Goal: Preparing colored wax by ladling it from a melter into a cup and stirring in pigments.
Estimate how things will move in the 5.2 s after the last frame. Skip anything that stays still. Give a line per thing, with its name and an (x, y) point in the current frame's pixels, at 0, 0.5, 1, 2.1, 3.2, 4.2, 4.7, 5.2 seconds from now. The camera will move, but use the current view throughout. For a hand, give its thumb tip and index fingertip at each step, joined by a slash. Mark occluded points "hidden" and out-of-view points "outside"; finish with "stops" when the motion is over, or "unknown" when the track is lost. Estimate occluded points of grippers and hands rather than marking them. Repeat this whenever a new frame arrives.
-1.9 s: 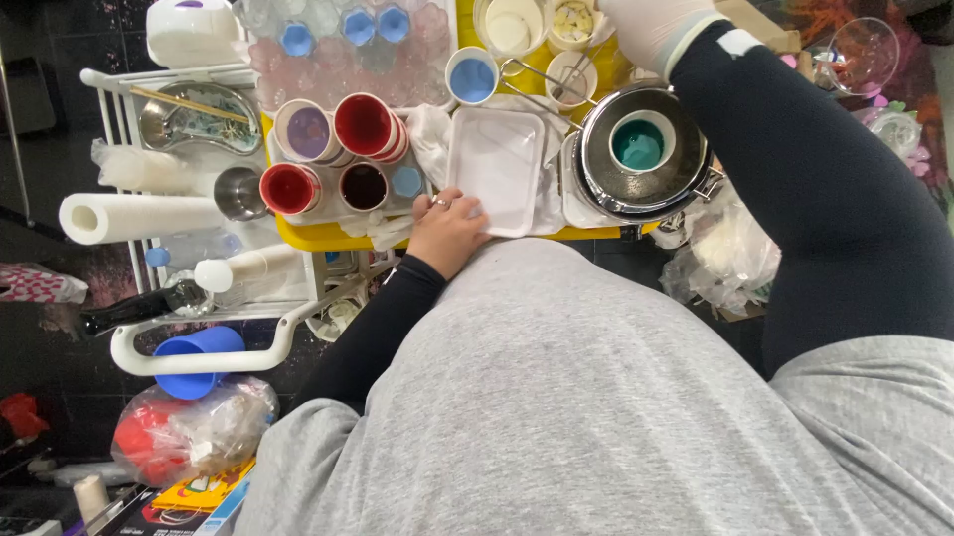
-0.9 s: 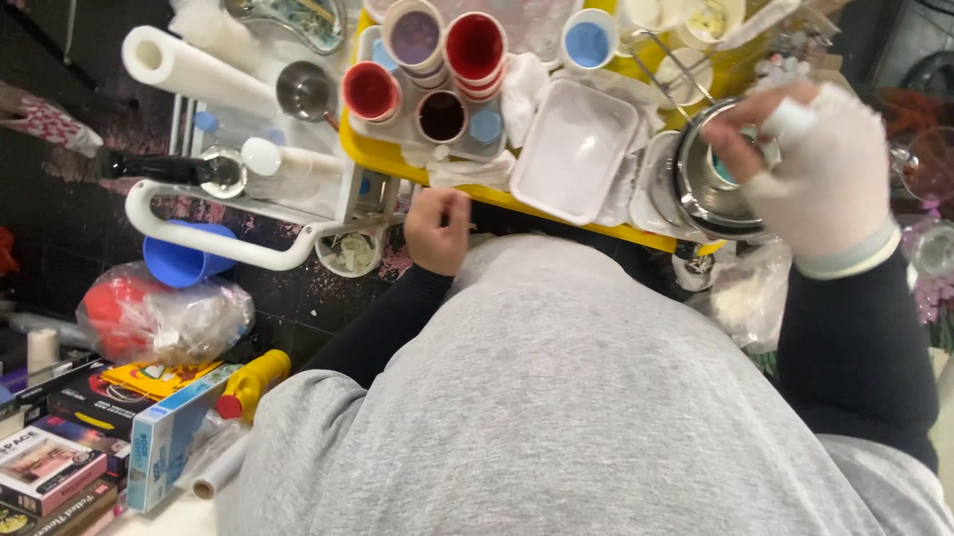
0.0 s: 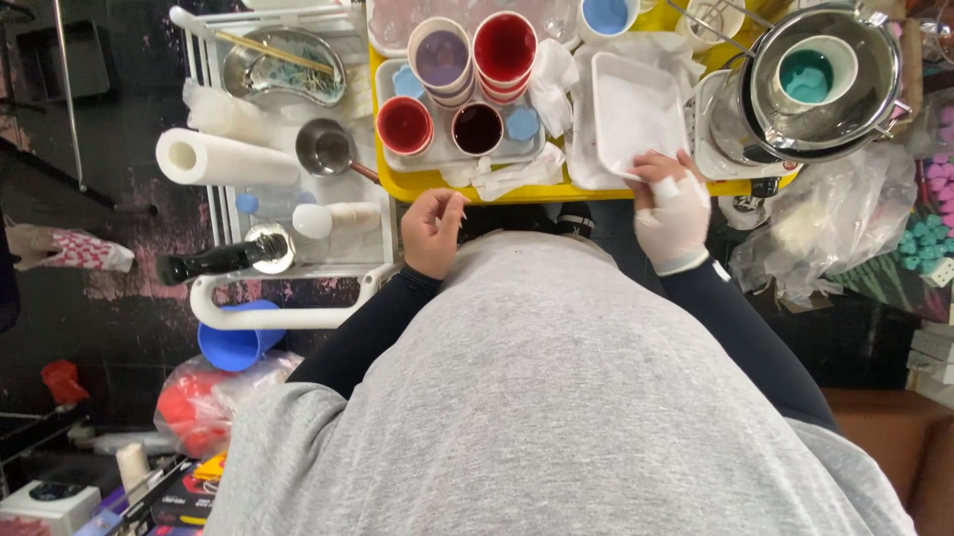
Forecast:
white rectangular plastic tray: (639, 116) (587, 138) outside outside stops
small steel saucepan with wooden handle: (324, 146) (324, 146) hidden (316, 111) (256, 94) (319, 67) (324, 107) (348, 138)
white paper tissue: (522, 173) (522, 173) (522, 173) (522, 173) (522, 173) (522, 173) (522, 173) (505, 161)
left hand: (456, 198)/(462, 201) (458, 102)/(511, 111) outside (308, 77)/(318, 93) (298, 103)/(312, 98) (339, 113)/(325, 122) (355, 151)/(358, 160) (381, 186)/(378, 192)
right hand: (633, 177)/(634, 176) (646, 198)/(651, 207) (637, 113)/(646, 85) (620, 139)/(618, 136) (633, 44)/(630, 43) outside outside (511, 173)/(503, 158)

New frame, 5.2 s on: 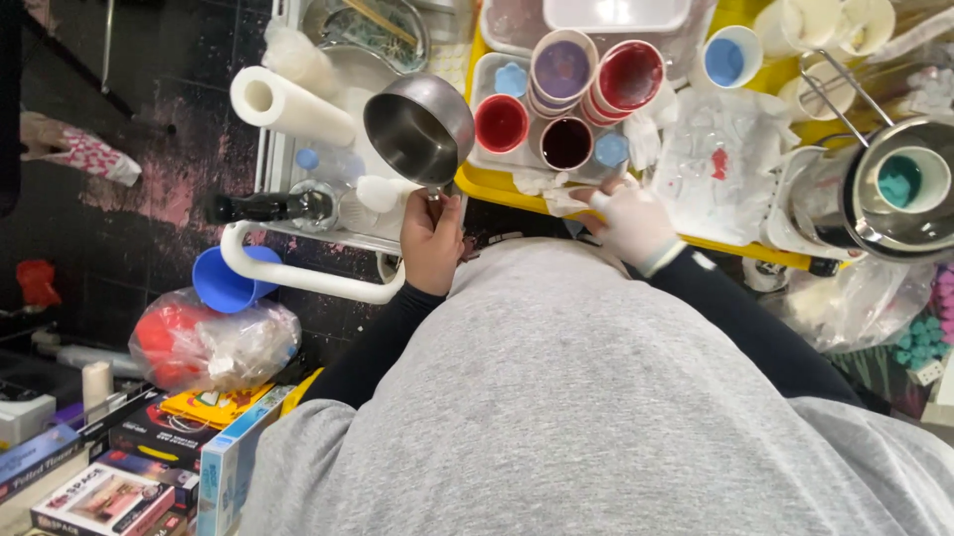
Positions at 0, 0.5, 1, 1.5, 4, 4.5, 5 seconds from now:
white rectangular plastic tray: (616, 12) (616, 12) (616, 12) (616, 12) hidden (654, 111) (696, 168)
small steel saucepan with wooden handle: (417, 130) (406, 127) (428, 116) (381, 98) (222, 17) outside (497, 19)
white paper tissue: (574, 198) (574, 211) (507, 209) (470, 192) (387, 147) (438, 132) (529, 158)
left hand: (455, 198)/(449, 201) (464, 199)/(442, 189) (500, 206)/(471, 160) (492, 209)/(454, 153) (376, 154)/(331, 109) (416, 137)/(374, 79) (498, 153)/(461, 86)
right hand: (582, 215)/(577, 197) (580, 200)/(587, 200) (537, 198)/(547, 206) (506, 200)/(499, 189) unknown

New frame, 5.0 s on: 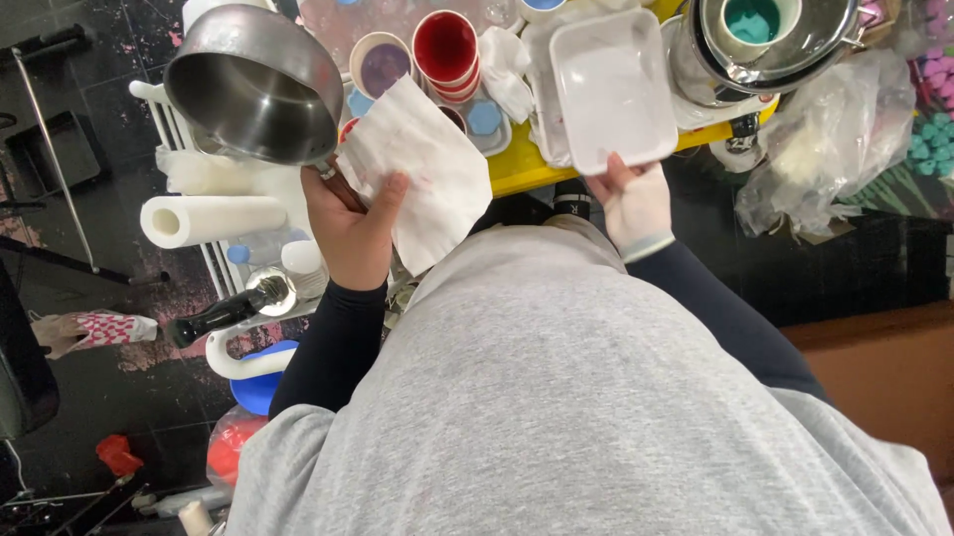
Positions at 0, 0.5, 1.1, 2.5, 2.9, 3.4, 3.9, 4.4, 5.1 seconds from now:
white rectangular plastic tray: (613, 89) (588, 87) (623, 125) stops
small steel saucepan with wooden handle: (255, 85) (346, 104) (523, 55) (599, 63) (609, 62) (674, 48) stops
white paper tissue: (422, 171) (464, 194) (568, 142) (601, 127) (601, 127) (601, 127) hidden hidden hidden
paper cup of teal wax: (757, 19) (757, 19) (757, 19) (757, 19) (757, 19) (757, 19) (702, 63) (700, 57) (723, 29)
left hand: (400, 176)/(336, 131) (448, 195)/(396, 147) (537, 161)/(496, 135) (551, 139)/(547, 145) (555, 141)/(548, 144) (562, 114)/(547, 98) (690, 95)/(679, 90) (665, 78)/(661, 88) (675, 48)/(673, 50)
right hand: (613, 158)/(622, 137) (591, 151)/(594, 167) (589, 145)/(600, 111) (633, 184)/(626, 179) (735, 135)/(721, 144) (895, 18)/(900, 33) (876, 84)/(873, 101) (857, 100)/(852, 116) (843, 92)/(838, 103)

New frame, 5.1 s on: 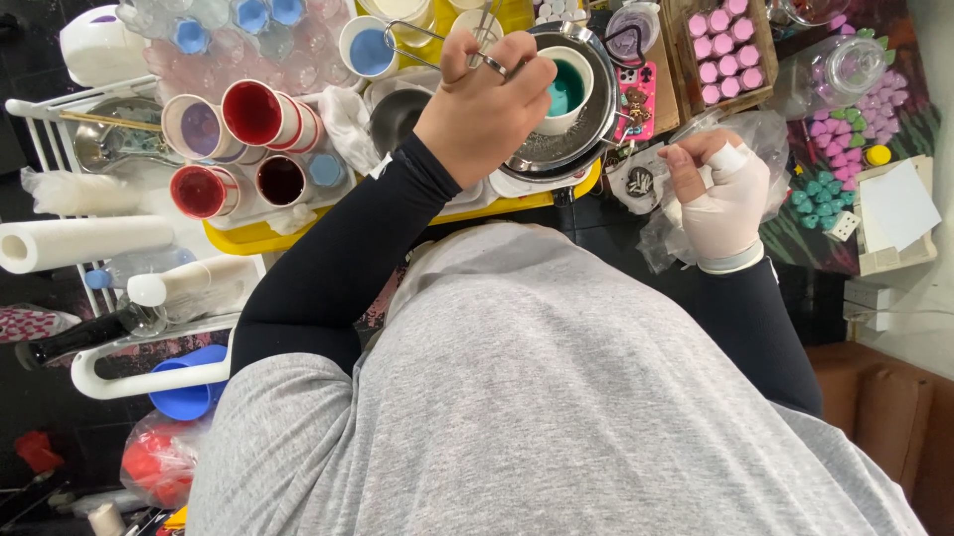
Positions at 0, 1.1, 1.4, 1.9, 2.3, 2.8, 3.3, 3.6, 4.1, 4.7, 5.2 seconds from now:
paper cup of teal wax: (560, 86) (533, 89) (518, 96) (500, 102) (495, 98) (495, 108) (498, 112) (507, 115) (439, 114) (404, 120) (427, 99)
left hand: (519, 101)/(518, 103) (489, 105)/(496, 116) (477, 108)/(481, 121) (456, 113)/(461, 130) (500, 160)/(458, 63) (513, 152)/(461, 61) (513, 156)/(469, 66) (525, 160)/(483, 67) (465, 155)/(411, 79) (421, 148)/(392, 82) (439, 111)/(444, 87)
right hand: (673, 149)/(671, 158) (639, 109)/(648, 116) (583, 123)/(601, 104) (511, 154)/(512, 68) (501, 149)/(504, 64) (500, 160)/(514, 70) (529, 153)/(564, 39) (567, 120)/(600, 43) (617, 99)/(626, 39) (632, 93)/(632, 48) (629, 93)/(629, 58)

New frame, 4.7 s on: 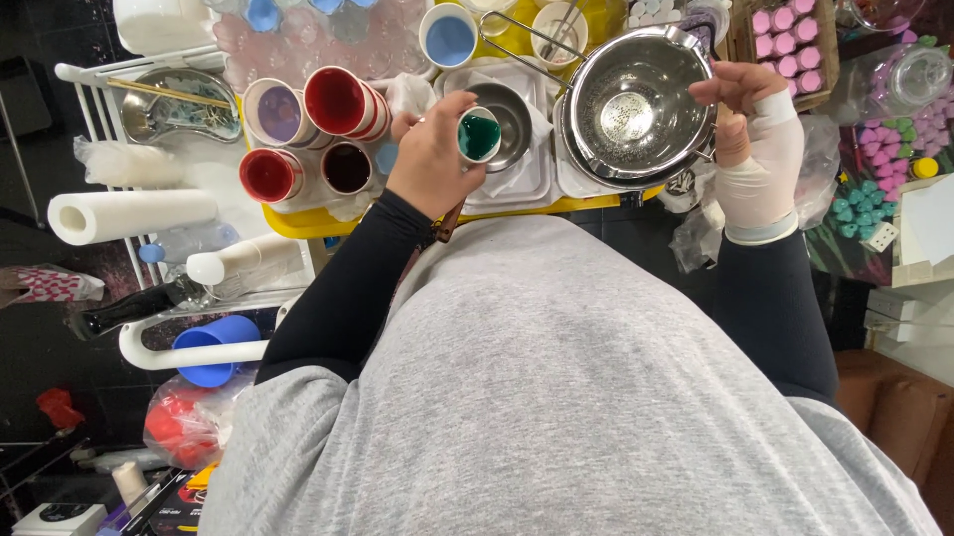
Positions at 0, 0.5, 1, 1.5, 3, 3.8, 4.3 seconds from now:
paper cup of teal wax: (475, 136) (492, 112) (496, 122) (501, 133) (475, 117) (460, 121) (447, 130)
left hand: (483, 162)/(465, 95) (500, 122)/(508, 100) (501, 119)/(502, 117) (469, 130)/(504, 113) (470, 152)/(469, 93) (469, 149)/(443, 84) (447, 156)/(449, 102)
right hand: (725, 129)/(722, 79) (721, 128)/(717, 89) (704, 121)/(713, 94) stops

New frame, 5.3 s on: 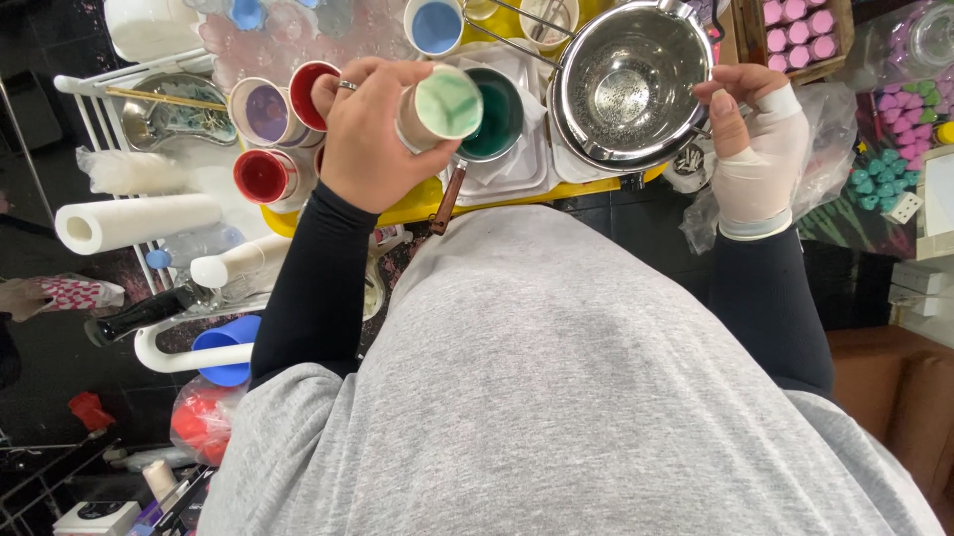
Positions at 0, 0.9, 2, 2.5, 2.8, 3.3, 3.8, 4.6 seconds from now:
paper cup of teal wax: (443, 106) (625, 84) (617, 39) (617, 39) (617, 39) (617, 39) (617, 39) (589, 69)
white-handled electric mixer wand: hidden hidden hidden hidden hidden outside outside (695, 115)
left hand: (447, 142)/(430, 80) (598, 122)/(646, 37) (504, 122)/(494, 120) (454, 190)/(446, 184) (444, 195)/(435, 188) (439, 180)/(434, 175) (428, 160)/(423, 151) (557, 83)/(532, 91)
right hand: (715, 97)/(719, 79) (771, 111)/(781, 94) (739, 91)/(733, 108) unknown

